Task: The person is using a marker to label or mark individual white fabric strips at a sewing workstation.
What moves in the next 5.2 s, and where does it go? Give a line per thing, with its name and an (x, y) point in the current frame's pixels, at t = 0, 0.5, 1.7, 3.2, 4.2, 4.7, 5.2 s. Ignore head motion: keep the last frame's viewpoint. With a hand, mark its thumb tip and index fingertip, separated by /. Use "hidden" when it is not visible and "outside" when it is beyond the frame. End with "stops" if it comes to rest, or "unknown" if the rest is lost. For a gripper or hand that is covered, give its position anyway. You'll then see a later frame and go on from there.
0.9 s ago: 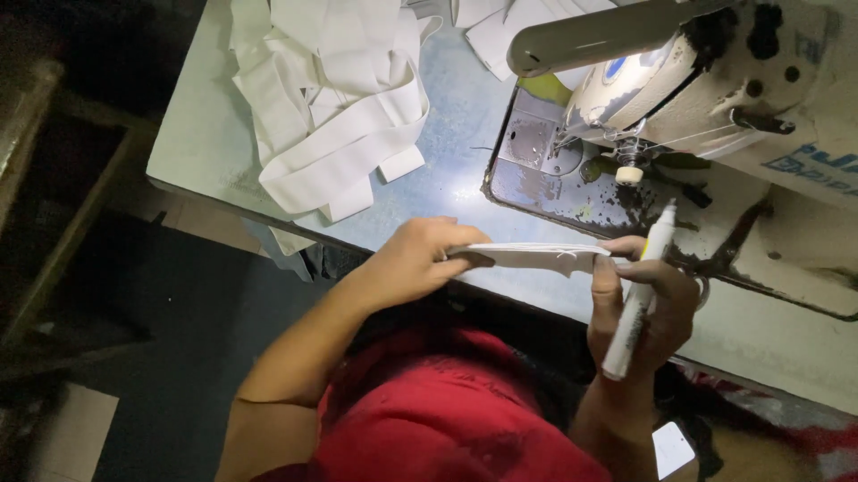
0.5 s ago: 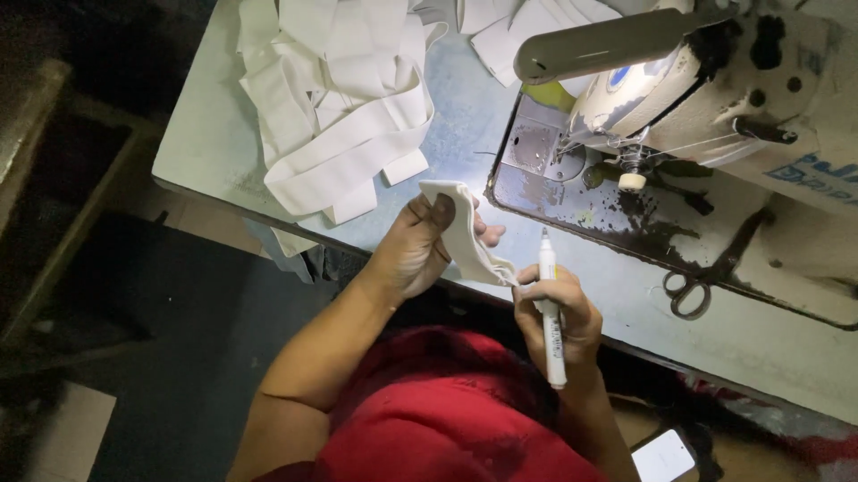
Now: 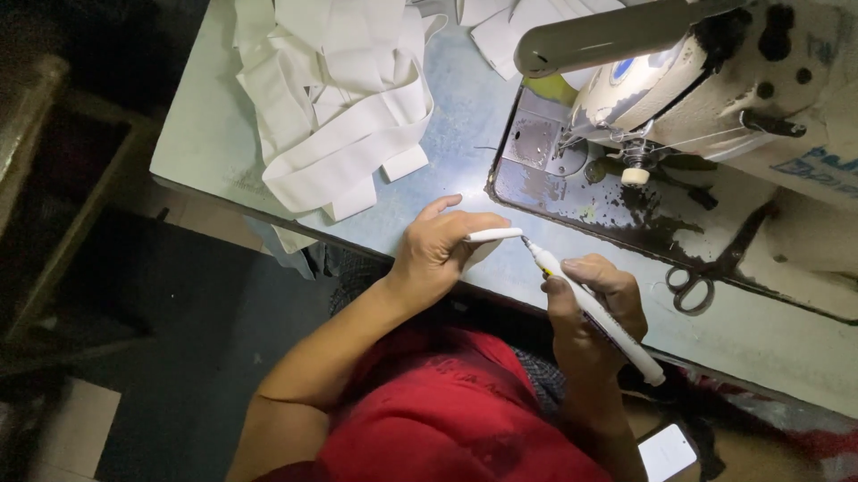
white marker pen: (593, 311) (586, 308) (568, 301) (577, 311) (590, 316) (593, 323) (593, 285)
white fabric strip: (493, 236) (478, 266) (471, 323) (475, 265) outside stops
white fabric strip: (347, 145) (347, 145) (347, 145) (347, 145) (366, 137) (376, 156) (468, 307)
left hand: (499, 236)/(510, 225) (470, 214)/(495, 217) (503, 266)/(523, 311) (468, 208)/(497, 225) (386, 85)/(371, 76) (331, 99)/(361, 116) (490, 239)/(520, 232)
right hand: (551, 268)/(570, 269) (549, 273)/(566, 268) (519, 287)/(529, 287) (542, 281)/(544, 269) (562, 293)/(573, 280) (563, 298)/(569, 283) (532, 271)/(573, 242)

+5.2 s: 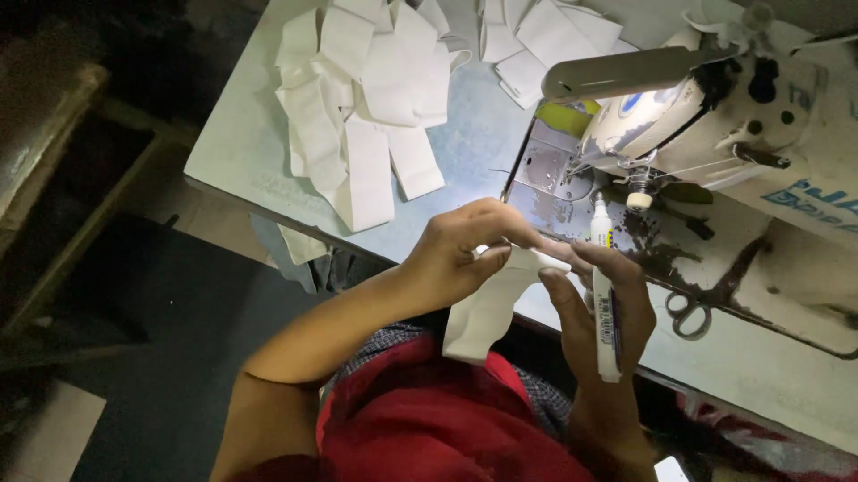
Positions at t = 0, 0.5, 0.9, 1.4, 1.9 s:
white marker pen: (605, 288) (611, 278) (599, 280) (596, 307) (512, 356)
white fabric strip: (491, 301) (500, 289) (506, 279) (519, 276) (446, 215)
left hand: (511, 243)/(542, 235) (518, 238)/(523, 231) (512, 238)/(514, 235) (483, 246)/(530, 290) (432, 99)/(441, 100)
right hand: (549, 274)/(587, 249) (553, 269)/(591, 236) (535, 275)/(579, 236) (535, 276)/(549, 282) (487, 334)/(472, 350)

